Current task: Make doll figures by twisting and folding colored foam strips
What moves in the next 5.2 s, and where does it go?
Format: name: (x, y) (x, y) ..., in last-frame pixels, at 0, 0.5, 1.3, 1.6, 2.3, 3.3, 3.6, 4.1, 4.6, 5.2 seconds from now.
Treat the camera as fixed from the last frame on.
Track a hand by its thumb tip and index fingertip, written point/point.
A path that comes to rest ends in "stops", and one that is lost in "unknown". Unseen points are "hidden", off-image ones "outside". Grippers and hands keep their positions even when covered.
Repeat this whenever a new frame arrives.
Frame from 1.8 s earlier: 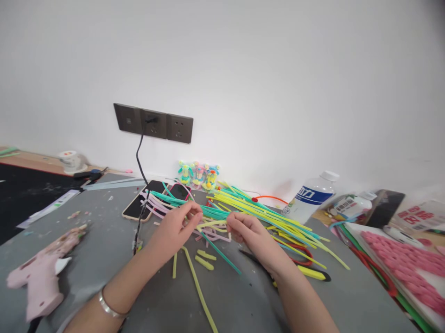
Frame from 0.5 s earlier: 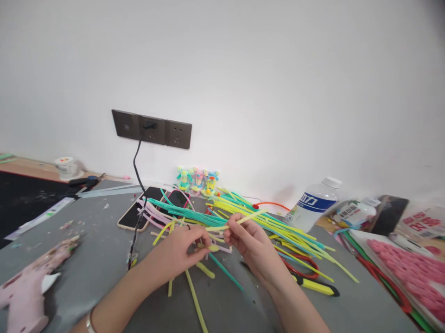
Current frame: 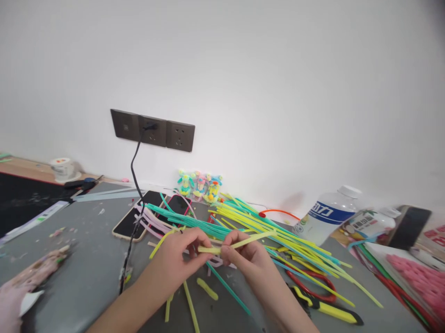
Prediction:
pale yellow fuzzy strip: (240, 243) (243, 242) (248, 244) (250, 245) (240, 262) (241, 265) (239, 266) (221, 273) (225, 271) (223, 248)
short folded yellow strip: (208, 250) (209, 247) (214, 242) (215, 242) (215, 248) (211, 279) stops
left hand: (213, 251)/(210, 254) (212, 251)/(210, 252) (205, 244)/(211, 249) (205, 246)/(213, 250) (209, 253)/(215, 258) (217, 251)/(211, 263) (218, 253)/(208, 261) (211, 235)/(207, 248) (208, 232)/(202, 247) (221, 262)/(211, 273)
right hand: (220, 244)/(224, 253) (222, 242)/(225, 248) (223, 239)/(222, 244) (225, 240)/(223, 245) (229, 251)/(230, 259) (220, 252)/(216, 261) (218, 254)/(212, 259) (212, 261)/(206, 251) (212, 261)/(206, 254) (219, 249)/(219, 253)

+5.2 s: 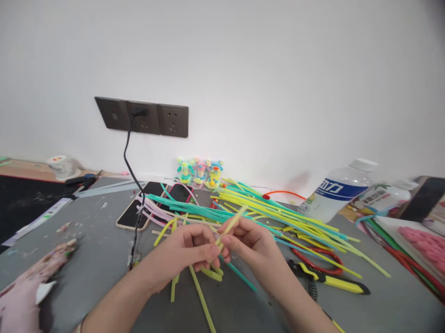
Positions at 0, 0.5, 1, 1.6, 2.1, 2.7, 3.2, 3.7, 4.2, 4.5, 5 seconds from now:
pale yellow fuzzy strip: (225, 232) (226, 242) (224, 247) (222, 243) (219, 245) (219, 244) (227, 232) (234, 226) (237, 227) (231, 234) (224, 248)
left hand: (223, 246)/(214, 257) (227, 270)/(219, 279) (228, 269)/(214, 268) (227, 255)/(212, 261) (224, 249)/(212, 254) (224, 250)/(218, 257) (224, 250)/(222, 243) (216, 237)/(221, 232) (216, 240)/(220, 239) (216, 229)/(224, 240) (228, 256)/(216, 267)
right hand: (220, 234)/(221, 238) (219, 253)/(219, 256) (217, 254)/(220, 259) (219, 239)/(219, 246) (216, 239)/(216, 245) (217, 238)/(218, 244) (222, 228)/(224, 238) (229, 223)/(231, 232) (230, 224)/(232, 231) (228, 227)/(229, 238) (222, 246)/(222, 256)

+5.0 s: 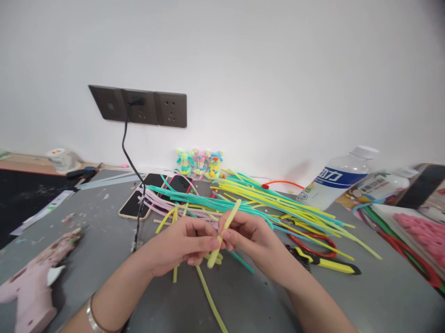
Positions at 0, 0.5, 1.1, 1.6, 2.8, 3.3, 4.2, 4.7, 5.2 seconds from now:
pale yellow fuzzy strip: (222, 233) (220, 233) (215, 229) (217, 231) (211, 223) (217, 223) (223, 218) stops
left hand: (226, 240)/(215, 250) (224, 241)/(216, 248) (217, 230)/(205, 237) (214, 223)/(204, 233) (206, 205)/(196, 220) (207, 207)/(198, 219) (214, 219)/(211, 220) (215, 217)/(211, 218) (213, 214)/(216, 222)
right hand: (220, 230)/(220, 240) (219, 225)/(220, 235) (217, 227)/(215, 234) (220, 228)/(215, 235) (216, 230)/(208, 228) (217, 228)/(213, 223) (230, 216)/(227, 223) (227, 217)/(225, 221) (231, 211)/(230, 224)

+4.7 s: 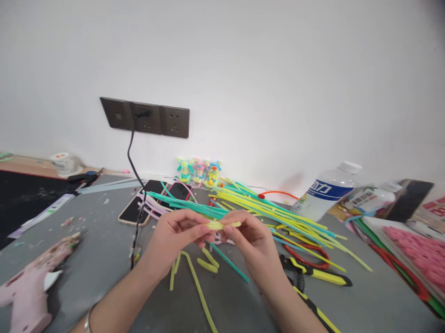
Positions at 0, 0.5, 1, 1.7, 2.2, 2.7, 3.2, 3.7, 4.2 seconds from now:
pale yellow fuzzy strip: (219, 225) (220, 226) (216, 249) (214, 254) (212, 255) (212, 251) (212, 249) (213, 248) (214, 242)
left hand: (213, 224)/(209, 225) (211, 222)/(214, 229) (219, 249)/(215, 255) (220, 250)/(216, 253) (219, 239)/(215, 253) (220, 237)/(209, 248) (218, 237)/(212, 246) (216, 235)/(211, 242) (216, 233)/(213, 236)
right hand: (225, 225)/(222, 228) (228, 219)/(227, 232) (216, 235)/(218, 241) (217, 234)/(216, 239) (216, 232)/(219, 236) (216, 235)/(221, 242) (218, 231)/(220, 238) (216, 232)/(217, 239) (218, 234)/(215, 240)

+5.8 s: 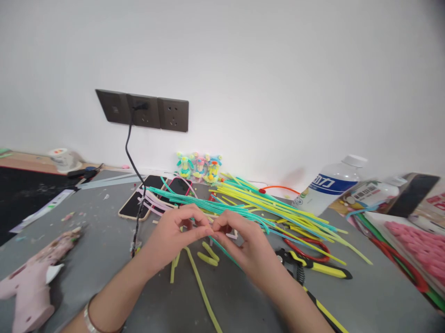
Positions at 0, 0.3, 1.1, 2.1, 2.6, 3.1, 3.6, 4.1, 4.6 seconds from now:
pale yellow fuzzy strip: (211, 230) (212, 235) (210, 249) (204, 253) (208, 254) (211, 229) (205, 226) stops
yellow fuzzy strip with bent tip: (202, 290) (202, 290) (202, 290) (222, 274) (247, 224) (256, 214) (242, 222) stops
left hand: (211, 226)/(210, 233) (213, 231)/(211, 240) (207, 218)/(204, 233) (203, 215)/(202, 226) (205, 254)/(212, 260) (208, 231)/(212, 233) (213, 226)/(211, 226) (212, 225)/(212, 226) (212, 226)/(215, 228)
right hand: (212, 231)/(212, 236) (209, 235)/(214, 245) (212, 252)/(213, 256) (228, 283)/(227, 279) (231, 212)/(245, 223) (240, 203)/(231, 211) (216, 220)/(223, 226) (213, 222)/(220, 227) (212, 223)/(219, 227)

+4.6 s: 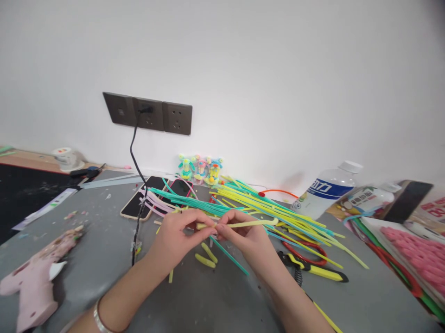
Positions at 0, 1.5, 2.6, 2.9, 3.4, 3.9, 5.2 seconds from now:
pale yellow fuzzy strip: (204, 226) hidden (201, 252) stops
yellow fuzzy strip with bent tip: (243, 224) (238, 236) (235, 228) (237, 235) (223, 242) (235, 233) (233, 218)
left hand: (213, 227)/(216, 229) (209, 228)/(216, 234) (220, 233)/(214, 241) (214, 221)/(211, 233) (209, 211)/(206, 220) (212, 213)/(208, 225) (219, 233)/(216, 231)
right hand: (213, 224)/(220, 228) (221, 230)/(223, 236) (218, 229)/(215, 232) (216, 229)/(217, 233) (205, 237)/(205, 224) (220, 224)/(217, 226) (225, 222)/(223, 224)

